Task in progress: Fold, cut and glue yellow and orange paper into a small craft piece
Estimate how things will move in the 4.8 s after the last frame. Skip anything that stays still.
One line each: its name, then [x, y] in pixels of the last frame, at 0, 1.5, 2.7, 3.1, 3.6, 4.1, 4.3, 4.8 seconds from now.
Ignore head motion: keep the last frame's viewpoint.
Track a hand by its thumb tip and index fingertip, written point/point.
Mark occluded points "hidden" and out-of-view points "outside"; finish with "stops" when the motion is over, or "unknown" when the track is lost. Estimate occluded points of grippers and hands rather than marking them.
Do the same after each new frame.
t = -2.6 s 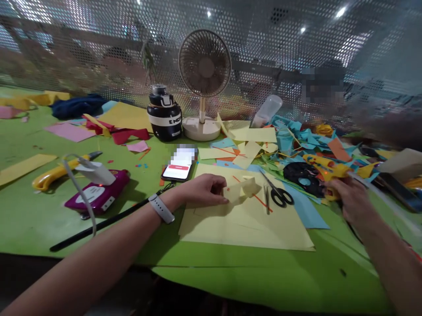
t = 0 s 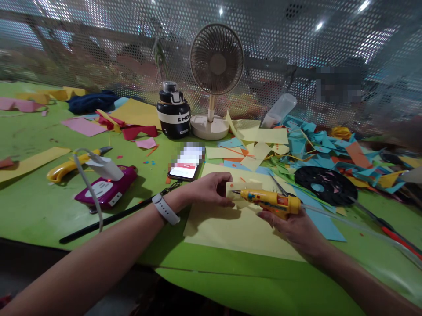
yellow hot glue gun: [273, 201] [277, 212] [322, 190] [322, 191] [320, 188] stops
folded yellow paper piece with orange dots: [235, 193] [238, 192] [242, 197] stops
right hand: [258, 213]/[253, 202] [279, 210]/[270, 208] [305, 192]/[312, 181] [308, 190]/[313, 181] [302, 189]/[313, 172] [247, 172]/[242, 161] [236, 171]/[233, 163] [235, 165]/[233, 161]

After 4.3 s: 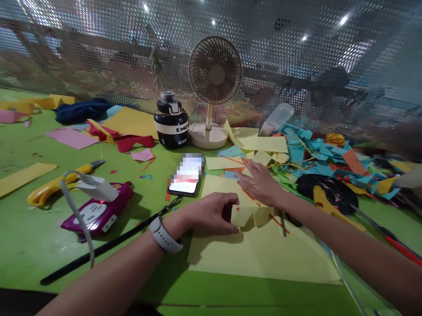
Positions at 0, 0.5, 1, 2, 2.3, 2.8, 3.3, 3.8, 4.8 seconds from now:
left hand: [237, 235]/[234, 217] [238, 234]/[233, 216] [244, 234]/[236, 214] [247, 232]/[238, 212] [247, 232]/[239, 213] [247, 232]/[239, 213] [249, 237]/[242, 217] [250, 240]/[240, 218] [246, 215]/[243, 218]
right hand: [238, 182]/[234, 173] [238, 177]/[235, 171] [281, 174]/[260, 175] [250, 235]/[239, 205] [248, 236]/[239, 206] [245, 236]/[237, 206] [252, 220]/[247, 197] [253, 219]/[251, 192] [251, 223]/[250, 195]

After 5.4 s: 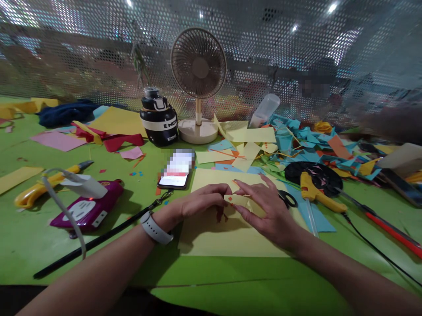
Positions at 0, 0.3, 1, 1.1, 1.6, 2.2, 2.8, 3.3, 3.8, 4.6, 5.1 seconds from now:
left hand: [229, 203]/[231, 203] [229, 204]/[232, 203] [229, 203]/[231, 204] [230, 202]/[231, 205] [231, 204]/[231, 205] [232, 206]/[232, 205] [233, 207]/[234, 206] [232, 206]/[229, 207] [241, 213]/[231, 214] [235, 209]/[233, 209] [236, 209]/[233, 210]
right hand: [238, 207]/[234, 182] [238, 205]/[234, 183] [238, 205]/[233, 182] [238, 205]/[233, 183] [237, 205]/[231, 183] [237, 206]/[233, 181] [236, 207]/[231, 182] [244, 199]/[236, 186] [242, 202]/[235, 188] [239, 205]/[240, 181] [237, 207]/[238, 182]

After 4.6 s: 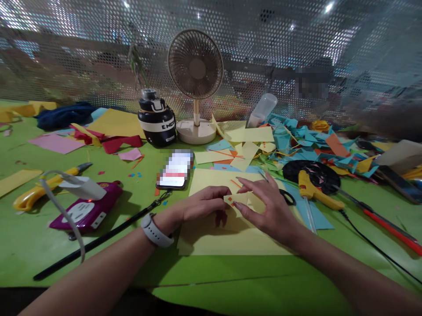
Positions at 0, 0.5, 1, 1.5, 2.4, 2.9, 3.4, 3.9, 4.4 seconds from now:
folded yellow paper piece with orange dots: [239, 201] [238, 202] [238, 202] [238, 202] [242, 197] [237, 202] [238, 187] [238, 189] [237, 192]
left hand: [232, 208]/[231, 208] [234, 208]/[231, 209] [234, 209]/[231, 208] [235, 208]/[232, 209] [239, 200]/[225, 206] [239, 207]/[231, 211] [223, 173]/[224, 182] [238, 212]/[237, 176] [238, 213]/[235, 179]
right hand: [237, 204]/[238, 180] [235, 206]/[236, 181] [235, 206]/[234, 183] [234, 207]/[233, 184] [274, 192]/[271, 214] [240, 197]/[241, 201] [250, 182]/[249, 190] stops

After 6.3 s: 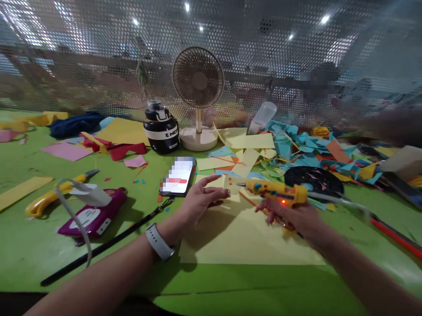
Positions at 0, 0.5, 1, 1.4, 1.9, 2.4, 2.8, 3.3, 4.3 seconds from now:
yellow hot glue gun: [278, 194] [272, 201] [272, 201] [272, 201] [272, 201] [272, 201] [272, 202] [272, 203] [282, 204]
folded yellow paper piece with orange dots: [232, 185] [234, 186] [234, 186] [234, 186] [234, 185] [234, 186] [235, 186] [236, 185] [221, 169]
left hand: [229, 190]/[220, 177] [230, 191]/[221, 177] [230, 189]/[221, 176] [231, 191]/[221, 176] [231, 191]/[222, 176] [232, 192]/[223, 176] [232, 191]/[223, 175] [232, 192]/[223, 174] [217, 178]/[208, 165]
right hand: [266, 198]/[262, 207] [256, 208]/[256, 215] [256, 209]/[252, 207] [255, 208]/[253, 208] [254, 209]/[252, 208] [255, 209]/[253, 209] [255, 209]/[253, 208] [255, 210]/[253, 209] [282, 206]/[279, 201]

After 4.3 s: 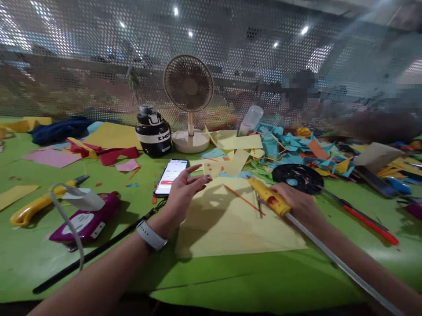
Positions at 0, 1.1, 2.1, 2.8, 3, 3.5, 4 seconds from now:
yellow hot glue gun: [269, 197] [287, 186] stops
folded yellow paper piece with orange dots: [214, 169] [204, 161] [204, 163] [217, 178] [219, 180] stops
left hand: [210, 177]/[202, 166] [197, 168]/[190, 161] [199, 169]/[192, 163] [212, 181]/[206, 175] [214, 183]/[209, 176] [216, 185]/[211, 178] [218, 185]/[212, 178]
right hand: [270, 200]/[267, 196] [234, 192]/[231, 176] [230, 169]/[221, 171] [247, 169]/[228, 168] [237, 179]/[222, 175] [228, 185]/[219, 176] [224, 190]/[218, 177]

